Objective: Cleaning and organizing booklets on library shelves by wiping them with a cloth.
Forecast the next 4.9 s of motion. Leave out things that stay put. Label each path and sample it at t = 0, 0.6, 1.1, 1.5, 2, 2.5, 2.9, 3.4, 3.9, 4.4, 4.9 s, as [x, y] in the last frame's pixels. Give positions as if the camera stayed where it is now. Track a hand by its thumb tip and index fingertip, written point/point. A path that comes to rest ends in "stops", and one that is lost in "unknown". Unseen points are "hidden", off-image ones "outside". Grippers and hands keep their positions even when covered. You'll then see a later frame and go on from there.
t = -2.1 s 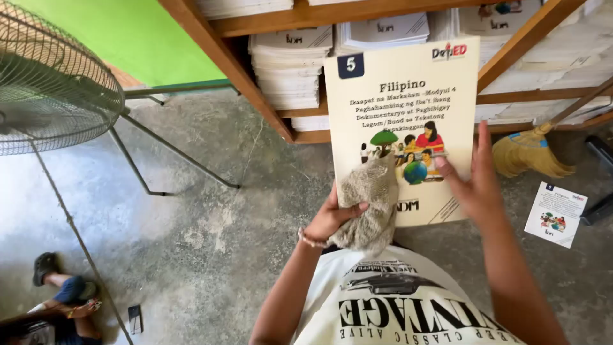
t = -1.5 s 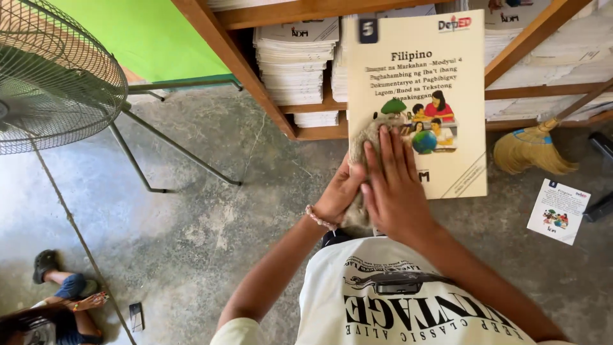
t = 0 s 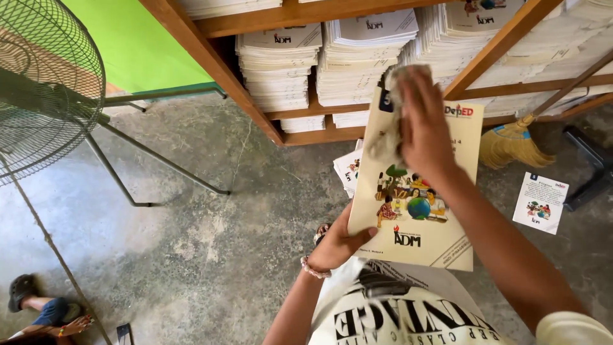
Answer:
gray wiping cloth: [393, 115] [370, 165] [413, 225] [444, 201] [435, 173] [376, 173] [363, 182] [391, 142] [399, 169] [396, 206] [405, 204]
cream Filipino 5 booklet: [418, 182] [353, 143] [376, 141] [379, 147] [363, 156] [376, 153] [405, 172] [397, 181] [385, 159] [338, 137] [321, 170]
left hand: [383, 235]/[377, 194] [332, 198]/[331, 179] [356, 192]/[334, 159] [341, 191]/[320, 168] [333, 195]/[322, 171] [331, 180]/[348, 170] [342, 191]/[353, 180] [338, 190]/[355, 180] [322, 186]/[336, 174] [321, 176]/[311, 164] [315, 190]/[299, 182]
right hand: [400, 116]/[391, 85] [376, 188]/[360, 159] [386, 193]/[389, 181] [420, 181]/[428, 173] [416, 173]/[432, 152] [371, 189]/[368, 157] [363, 181]/[357, 147] [394, 140]/[390, 108] [395, 165]/[405, 131] [402, 176]/[404, 172] [417, 173]/[421, 176]

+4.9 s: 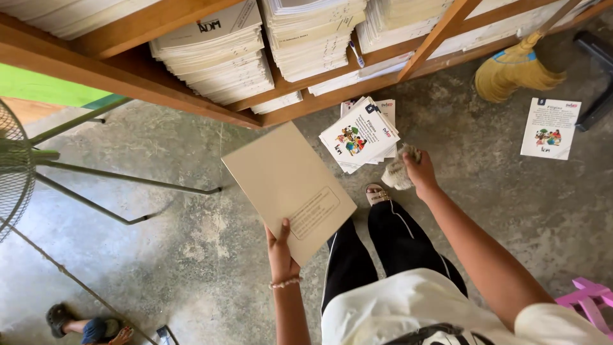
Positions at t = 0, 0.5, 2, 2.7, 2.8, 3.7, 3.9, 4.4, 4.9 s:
gray wiping cloth: [399, 170] [358, 129] [358, 129] [358, 129] [358, 129] [358, 129] [358, 129] [362, 129] [365, 139]
cream Filipino 5 booklet: [289, 190] [302, 176] hidden hidden hidden hidden hidden hidden hidden
left hand: [286, 219]/[268, 208] [303, 199]/[289, 190] unknown
right hand: [404, 154]/[410, 154] [350, 151]/[346, 148] unknown

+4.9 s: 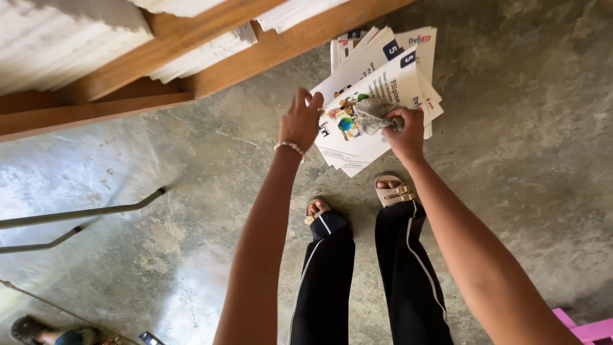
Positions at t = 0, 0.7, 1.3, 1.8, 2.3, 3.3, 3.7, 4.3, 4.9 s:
gray wiping cloth: [374, 116] hidden hidden hidden outside hidden hidden hidden hidden
left hand: [322, 111]/[318, 104] outside unknown

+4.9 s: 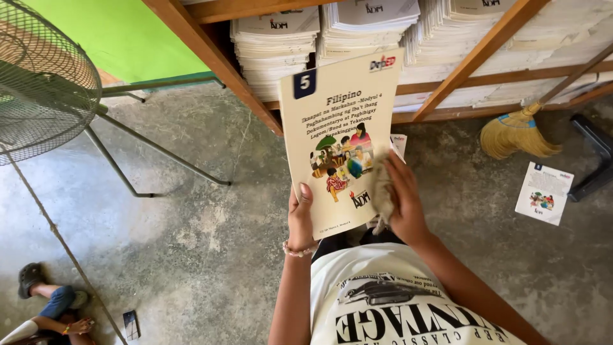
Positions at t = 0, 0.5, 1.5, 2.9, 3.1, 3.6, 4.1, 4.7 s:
gray wiping cloth: [382, 190] [416, 177] [452, 175] [356, 190] [420, 150] [410, 140] [425, 120] [376, 165]
cream Filipino 5 booklet: [343, 144] [389, 129] [382, 180] [390, 139] [373, 139] [388, 145] [371, 163] [334, 172]
left hand: [306, 182]/[301, 170] [371, 195]/[366, 157] [345, 185]/[344, 182] [341, 156]/[339, 141] [332, 153]/[334, 141] [344, 153]/[353, 147] [334, 161]/[338, 158] [310, 164]/[308, 168]
right hand: [390, 185]/[386, 156] [384, 171]/[408, 137] [448, 161]/[459, 149] [357, 206]/[351, 172] [408, 167]/[418, 133] [395, 156]/[405, 122] [416, 131]/[428, 120] [371, 176]/[376, 169]

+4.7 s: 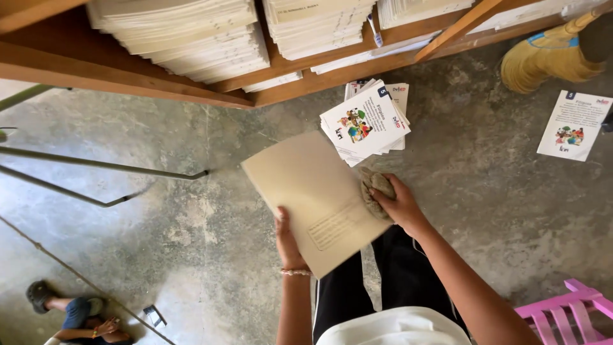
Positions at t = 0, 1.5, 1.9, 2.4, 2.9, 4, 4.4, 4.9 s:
gray wiping cloth: [376, 192] hidden [377, 115] stops
cream Filipino 5 booklet: [318, 201] [573, 248] hidden hidden hidden hidden hidden hidden
left hand: [282, 203]/[283, 197] [425, 273]/[395, 217] unknown
right hand: [370, 191]/[376, 176] [580, 291]/[580, 239] unknown

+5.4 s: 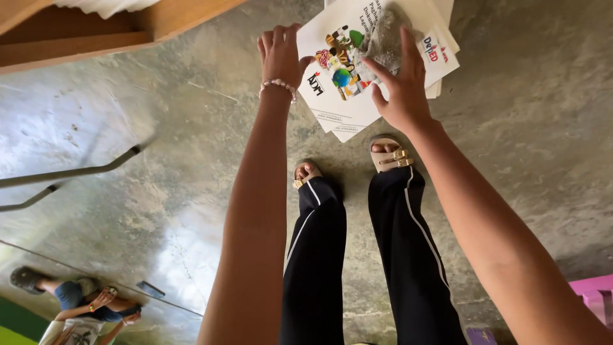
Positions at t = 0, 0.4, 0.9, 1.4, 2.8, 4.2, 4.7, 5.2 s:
gray wiping cloth: [383, 46] [391, 61] hidden hidden hidden hidden hidden hidden
left hand: [310, 60]/[296, 28] [316, 80]/[321, 61] outside/[307, 285] unknown
right hand: [377, 85]/[364, 63] [389, 89]/[384, 67] outside unknown

